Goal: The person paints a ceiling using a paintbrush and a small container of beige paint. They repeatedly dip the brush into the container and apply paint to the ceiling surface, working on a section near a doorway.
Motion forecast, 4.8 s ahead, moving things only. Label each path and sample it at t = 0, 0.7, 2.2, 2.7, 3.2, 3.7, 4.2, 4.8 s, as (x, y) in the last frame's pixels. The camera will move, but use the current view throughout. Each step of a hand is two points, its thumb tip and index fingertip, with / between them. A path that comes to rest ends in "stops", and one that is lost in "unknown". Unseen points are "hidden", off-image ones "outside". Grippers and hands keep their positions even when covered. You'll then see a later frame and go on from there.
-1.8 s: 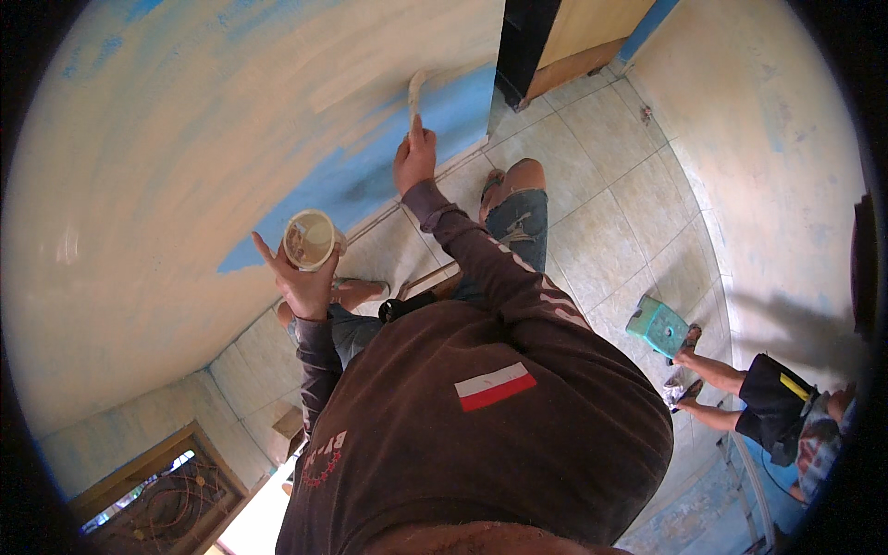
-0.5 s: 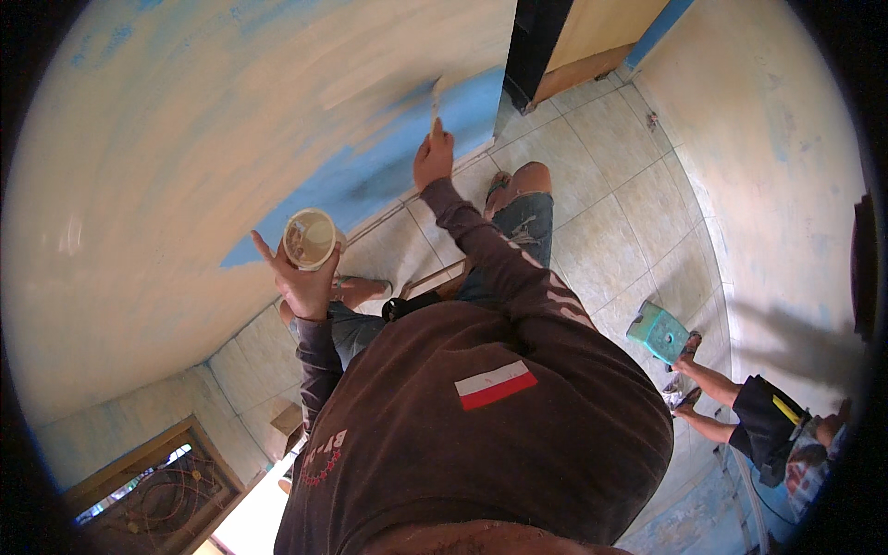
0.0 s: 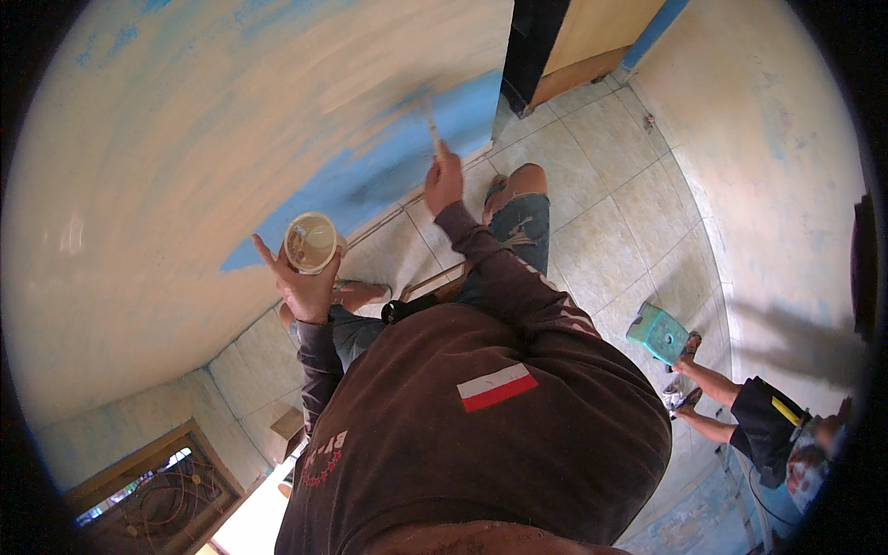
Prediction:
wooden-handled paintbrush: (434, 135) (463, 106) (411, 148) (508, 75) (397, 135) (419, 146) (498, 90) (384, 160)
right hand: (434, 161)/(442, 139) (452, 131)/(466, 112) (415, 178)/(420, 153) (499, 96)/(513, 81) (392, 171)/(403, 142) (423, 177)/(425, 154) (489, 108)/(500, 95) (387, 186)/(393, 164)

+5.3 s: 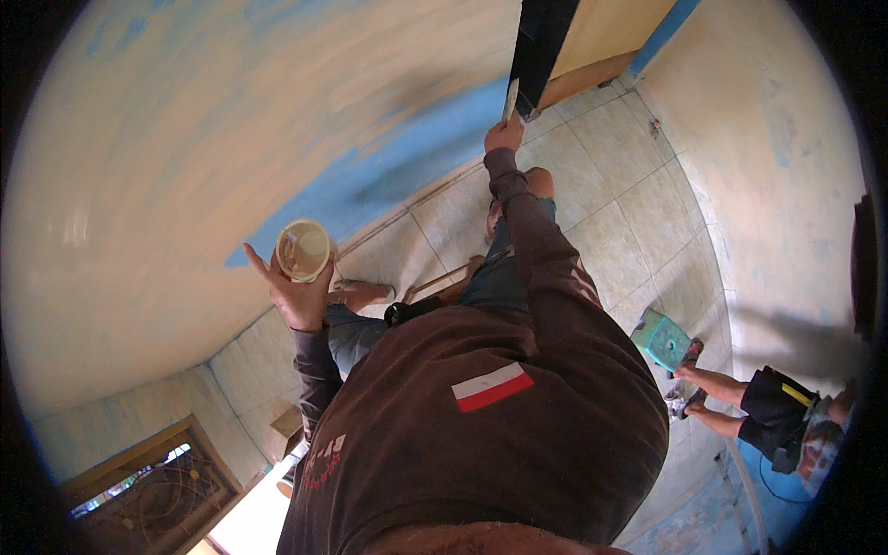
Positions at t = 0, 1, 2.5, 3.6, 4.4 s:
wooden-handled paintbrush: (509, 105) (410, 167) (452, 118) (488, 105) (506, 107)
right hand: (500, 120)/(511, 107) (420, 190)/(419, 169) (467, 124)/(464, 117) (482, 121)/(491, 109) (497, 127)/(508, 113)

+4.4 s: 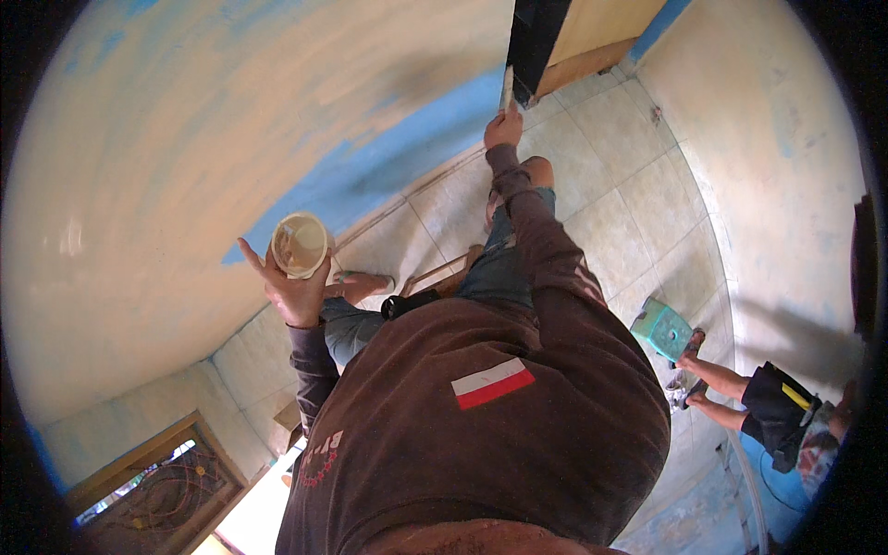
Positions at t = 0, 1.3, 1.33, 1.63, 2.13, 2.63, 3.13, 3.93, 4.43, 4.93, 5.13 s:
small plastic paint container: (300, 246) (298, 248) (297, 248) (298, 246) (299, 246) (304, 248) (367, 227) (347, 238) (334, 242) (328, 240) (327, 239)
wooden-handled paintbrush: (506, 94) (418, 144) (434, 136) (517, 84) (421, 129) (424, 160) (458, 170) (484, 150) (513, 86) (454, 109) (423, 129)
left hand: (327, 252)/(237, 240) (325, 254)/(236, 247) (325, 253)/(236, 247) (325, 251)/(235, 244) (324, 253)/(235, 242) (333, 252)/(242, 242) (391, 243)/(306, 209) (370, 250)/(289, 226) (360, 254)/(275, 232) (353, 251)/(268, 229) (351, 251)/(266, 231)
right hand: (498, 114)/(509, 100) (418, 169)/(424, 150) (431, 159)/(438, 142) (504, 98)/(515, 85) (413, 152)/(424, 133) (437, 180)/(434, 168) (497, 172)/(490, 173) (496, 156)/(485, 159) (508, 98)/(509, 100) (446, 120)/(444, 123) (417, 137)/(417, 142)

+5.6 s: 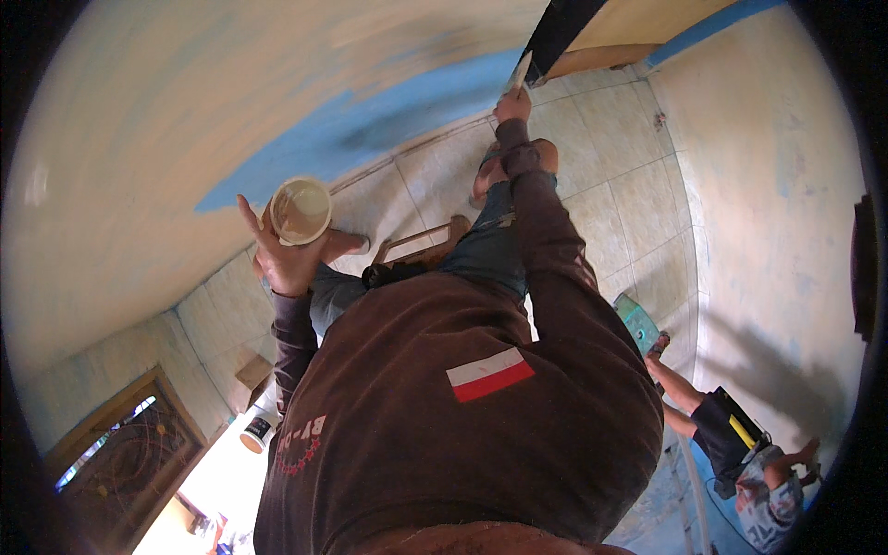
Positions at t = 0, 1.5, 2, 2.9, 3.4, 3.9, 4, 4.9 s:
small plastic paint container: (300, 211) (296, 219) (291, 220) (307, 216) (359, 206) (368, 210) stops
wooden-handled paintbrush: (522, 76) (489, 85) (490, 66) (449, 117) (438, 177) (380, 192) stops
left hand: (328, 224)/(237, 197) (325, 229)/(232, 207) (319, 231)/(226, 208) (335, 228)/(243, 205) (384, 225)/(297, 178) (391, 231)/(310, 179) (391, 230)/(312, 179) (395, 232)/(322, 175)
right hand: (506, 87)/(504, 89) (483, 97)/(480, 102) (481, 74)/(478, 79) (464, 137)/(455, 138) (477, 170)/(479, 167) (379, 191)/(388, 174) stops

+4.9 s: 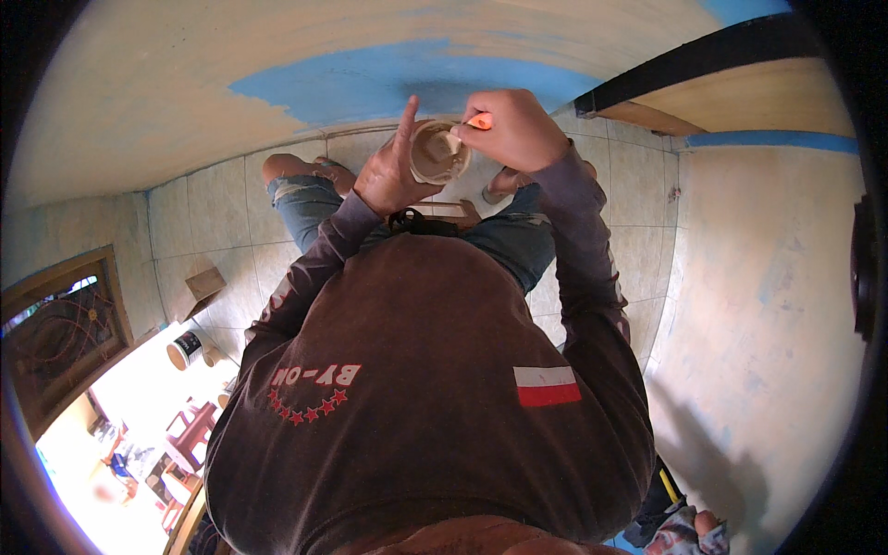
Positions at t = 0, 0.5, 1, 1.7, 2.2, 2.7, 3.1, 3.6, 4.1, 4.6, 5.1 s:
small plastic paint container: (436, 151) (421, 135) (408, 120) (404, 119) (393, 116) (351, 123) (344, 129) (333, 132) (331, 131) (332, 126) (336, 123)
wooden-handled paintbrush: (461, 130) (476, 147) (453, 140) (474, 127) (550, 76) (455, 70) (573, 77) (441, 63) (587, 88) (585, 76) (457, 59)
left hand: (443, 182)/(407, 97) (434, 162)/(380, 85) (425, 143)/(355, 73) (423, 142)/(351, 75) (415, 138)/(336, 77) (377, 139)/(290, 99) (368, 146)/(284, 108) (358, 144)/(272, 111) (355, 144)/(271, 109) (359, 140)/(273, 101) (362, 137)/(274, 96)
right hand: (459, 132)/(473, 122) (508, 152)/(505, 149) (481, 167)/(484, 149) (495, 160)/(482, 156) (539, 91)/(527, 84) (445, 79)/(443, 79) (547, 81)/(544, 82) (431, 72)/(430, 77) (568, 93)/(564, 95) (570, 74)/(566, 77) (445, 77)/(440, 85)

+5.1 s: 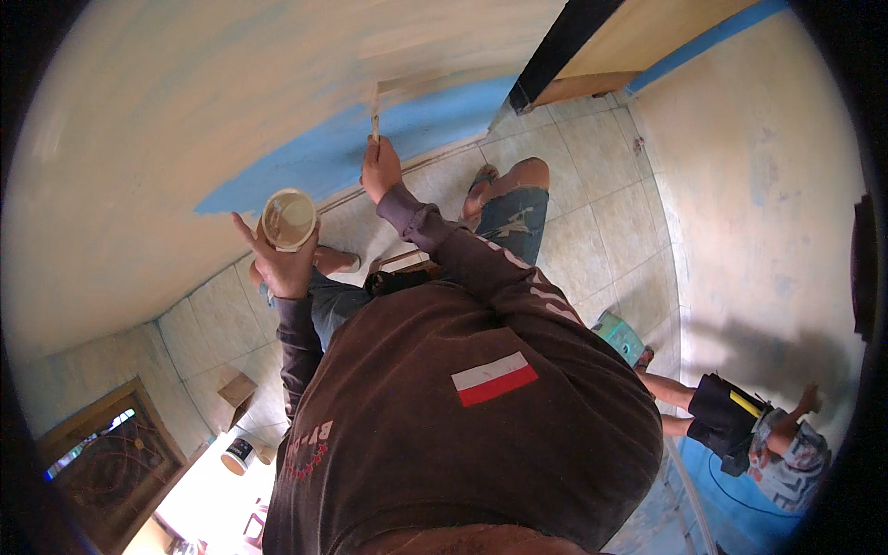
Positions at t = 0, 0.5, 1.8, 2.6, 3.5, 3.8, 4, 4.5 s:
wooden-handled paintbrush: (376, 118) (534, 73) (531, 69) (398, 110) (352, 139) (457, 111) (525, 93) (470, 93)
right hand: (371, 139)/(371, 147) (518, 83)/(514, 88) (515, 79)/(512, 85) (402, 127)/(399, 129) (354, 160)/(354, 160) (459, 126)/(456, 129) (515, 106)/(509, 110) (457, 102)/(457, 105)

